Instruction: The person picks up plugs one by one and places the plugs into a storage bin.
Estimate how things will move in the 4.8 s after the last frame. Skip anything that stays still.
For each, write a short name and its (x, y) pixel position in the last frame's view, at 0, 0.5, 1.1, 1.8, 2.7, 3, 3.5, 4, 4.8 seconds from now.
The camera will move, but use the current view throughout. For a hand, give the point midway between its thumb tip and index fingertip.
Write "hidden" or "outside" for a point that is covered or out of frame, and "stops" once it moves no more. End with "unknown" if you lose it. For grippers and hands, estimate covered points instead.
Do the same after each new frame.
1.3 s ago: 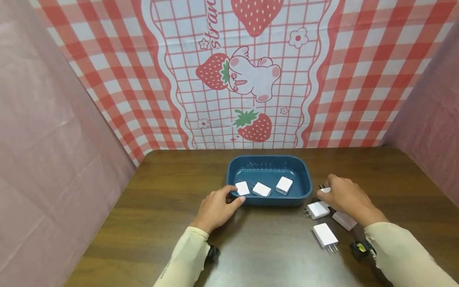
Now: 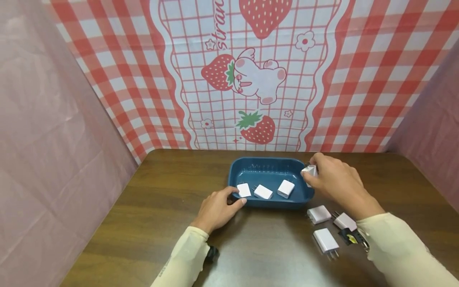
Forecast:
white plug: (310, 172) (298, 176) (289, 174) (282, 171) (272, 182) stops
right hand: (310, 171) (300, 175) (291, 174) (283, 168) (273, 169) (276, 167) (286, 164) (305, 171) (329, 202)

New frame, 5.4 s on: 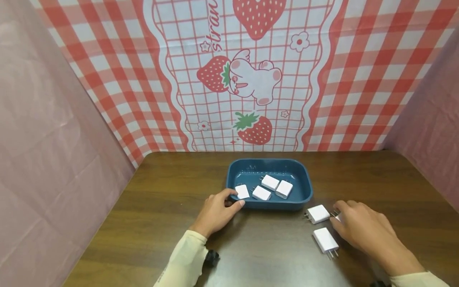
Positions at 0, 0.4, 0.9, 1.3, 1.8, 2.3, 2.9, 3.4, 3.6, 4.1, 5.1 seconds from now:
white plug: (340, 218) (341, 220) (342, 222) (345, 224) (348, 221) (346, 218) (332, 198) (310, 186) (298, 180) (283, 178) (257, 172)
right hand: (336, 215) (340, 218) (340, 220) (344, 220) (347, 217) (346, 213) (334, 199) (313, 185) (301, 179) (286, 175) (259, 165)

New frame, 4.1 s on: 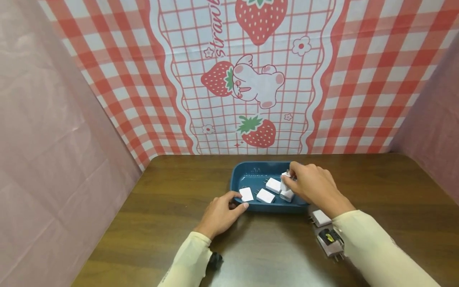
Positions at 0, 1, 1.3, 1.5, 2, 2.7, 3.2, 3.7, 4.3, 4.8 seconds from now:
white plug: (286, 180) (261, 175) (256, 176) (254, 178) (249, 182) stops
right hand: (289, 177) (262, 168) (257, 169) (256, 170) (256, 166) (274, 161) (294, 166) (315, 183) (334, 220) (333, 233)

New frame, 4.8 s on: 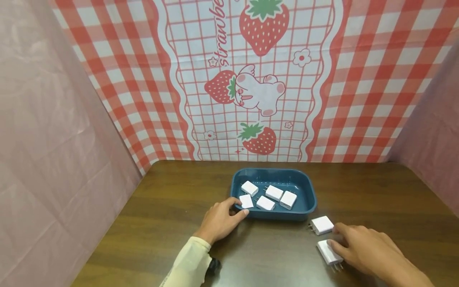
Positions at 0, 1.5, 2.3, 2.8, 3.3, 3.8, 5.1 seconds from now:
white plug: (329, 252) (345, 256) (347, 253) (345, 243) (340, 232) (333, 220) (303, 181)
right hand: (332, 240) (343, 257) (344, 253) (343, 240) (340, 230) (333, 218) (306, 181)

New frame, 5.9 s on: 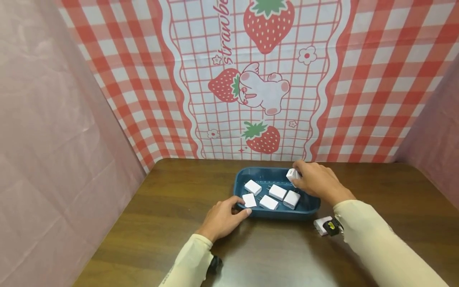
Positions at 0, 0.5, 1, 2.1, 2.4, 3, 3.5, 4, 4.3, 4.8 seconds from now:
white plug: (293, 175) (288, 175) (287, 186) stops
right hand: (295, 174) (291, 173) (290, 171) (316, 179) (327, 185) (338, 208) (335, 220) (328, 224) stops

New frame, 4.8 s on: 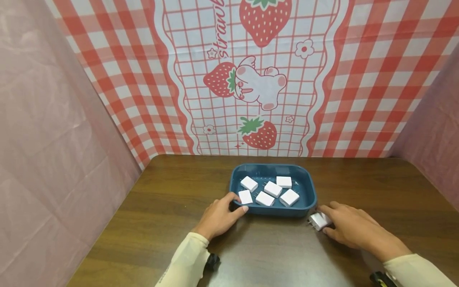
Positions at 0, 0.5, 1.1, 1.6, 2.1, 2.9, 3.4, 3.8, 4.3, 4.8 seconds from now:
white plug: (320, 221) (321, 222) (331, 225) (336, 221) (336, 215) (324, 199) (301, 186) (285, 182) (270, 185) (262, 190)
right hand: (323, 221) (325, 224) (333, 228) (338, 223) (337, 219) (324, 203) (302, 189) (287, 184) (273, 184) (273, 177)

